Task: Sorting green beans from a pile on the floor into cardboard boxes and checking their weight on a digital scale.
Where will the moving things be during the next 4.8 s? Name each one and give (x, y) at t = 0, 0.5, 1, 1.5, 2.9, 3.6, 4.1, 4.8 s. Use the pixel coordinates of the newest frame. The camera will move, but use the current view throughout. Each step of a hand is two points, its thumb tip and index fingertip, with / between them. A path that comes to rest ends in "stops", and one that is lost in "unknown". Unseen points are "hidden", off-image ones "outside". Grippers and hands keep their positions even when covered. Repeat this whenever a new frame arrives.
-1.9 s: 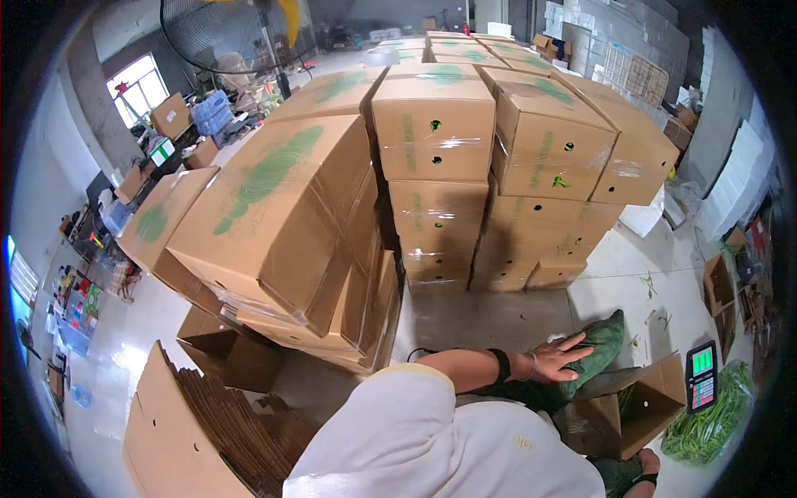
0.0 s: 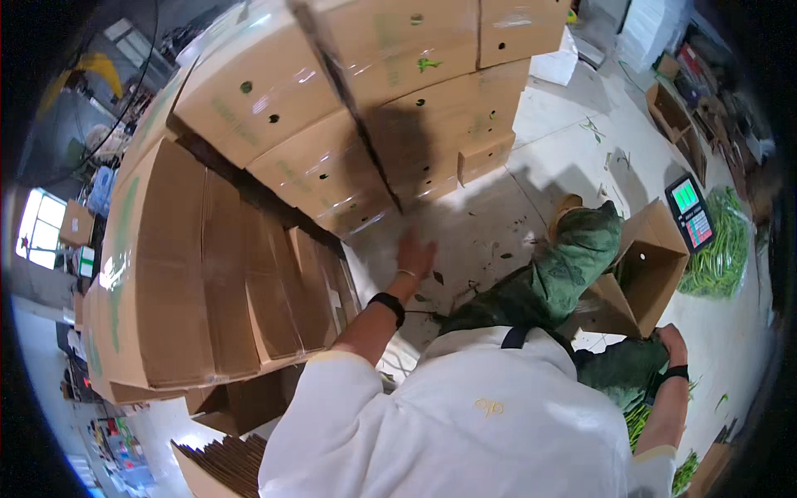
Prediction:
left hand: (447, 240)/(428, 221) (378, 162)/(395, 144) (436, 153)/(454, 135) (455, 105)/(467, 89) (483, 155)/(481, 152) (467, 138)/(464, 145) (481, 167)/(483, 176) (491, 73)/(494, 71)
right hand: (656, 336)/(663, 343) (655, 361)/(656, 361) (655, 359)/(655, 360) (653, 348)/(657, 361) (662, 369)/(656, 384) (660, 363)/(655, 378) (664, 391)/(661, 400) (659, 356)/(656, 370)

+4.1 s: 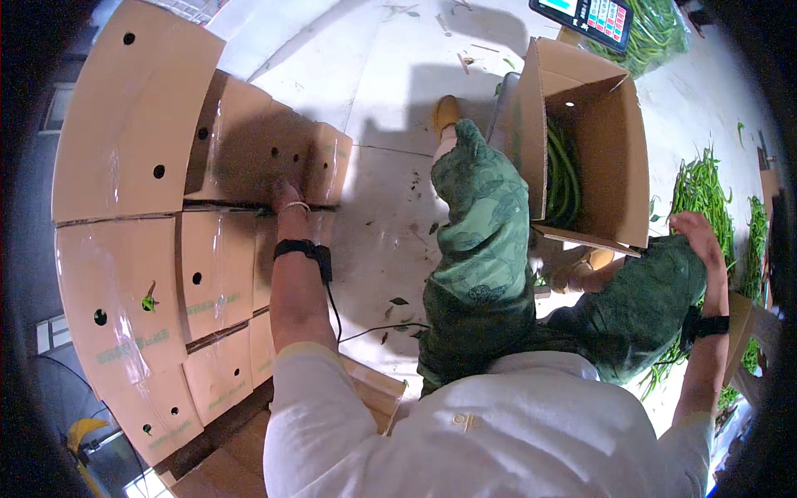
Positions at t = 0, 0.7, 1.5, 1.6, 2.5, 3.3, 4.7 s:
left hand: (284, 176)/(296, 177) (167, 139)/(169, 128) (180, 201)/(190, 192) (148, 229)/(156, 217) (117, 426)/(111, 405) unknown
right hand: (675, 218)/(676, 223) (644, 189)/(649, 198) (639, 179)/(641, 188) (637, 177)/(639, 187) (612, 154)/(618, 158) (625, 162)/(634, 169) (656, 196)/(660, 211)

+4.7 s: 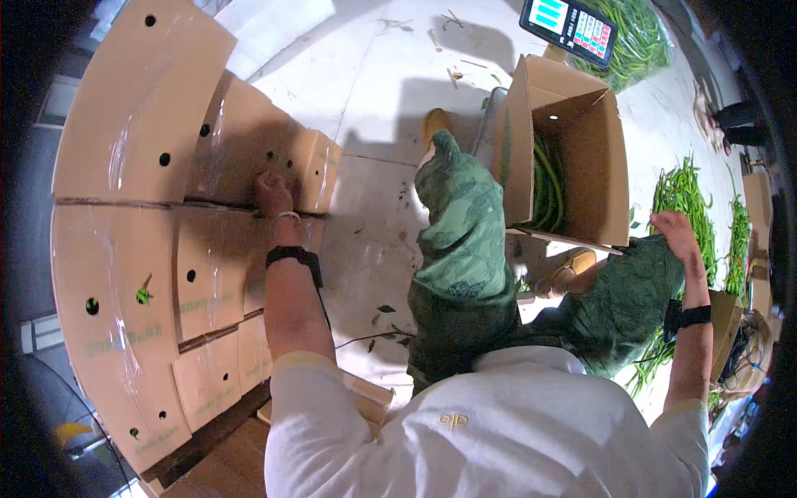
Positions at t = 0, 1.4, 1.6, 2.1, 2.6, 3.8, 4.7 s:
left hand: (278, 178)/(271, 173) (324, 209)/(322, 209) (319, 241)/(312, 241) (299, 261)/(299, 258) (307, 304)/(309, 304) (274, 342)/(261, 345) (278, 344)/(264, 356)
right hand: (654, 215)/(659, 229) (663, 222)/(664, 229) (665, 223)/(667, 231) (656, 216)/(660, 225) (670, 224)/(669, 232) (668, 203)/(675, 208) (656, 198)/(662, 200)

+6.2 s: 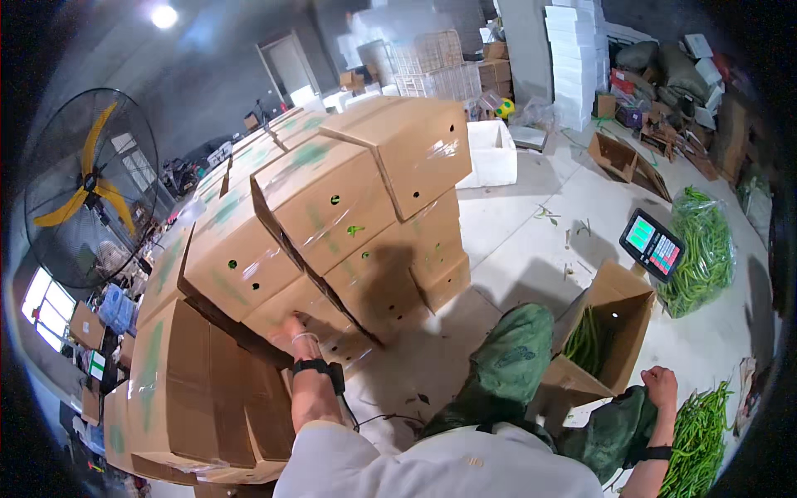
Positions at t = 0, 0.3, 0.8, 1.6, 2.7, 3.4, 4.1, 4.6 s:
left hand: (288, 324)/(281, 327) (281, 319)/(259, 338) (312, 310)/(307, 296) (508, 303)/(500, 272) (546, 334)/(554, 314) stops
right hand: (646, 373)/(651, 376) (637, 370)/(642, 373) (626, 362)/(630, 367) (637, 378)/(641, 383) (640, 386)/(644, 392) (645, 388)/(647, 394) (648, 386)/(652, 391) (649, 384)/(653, 391)

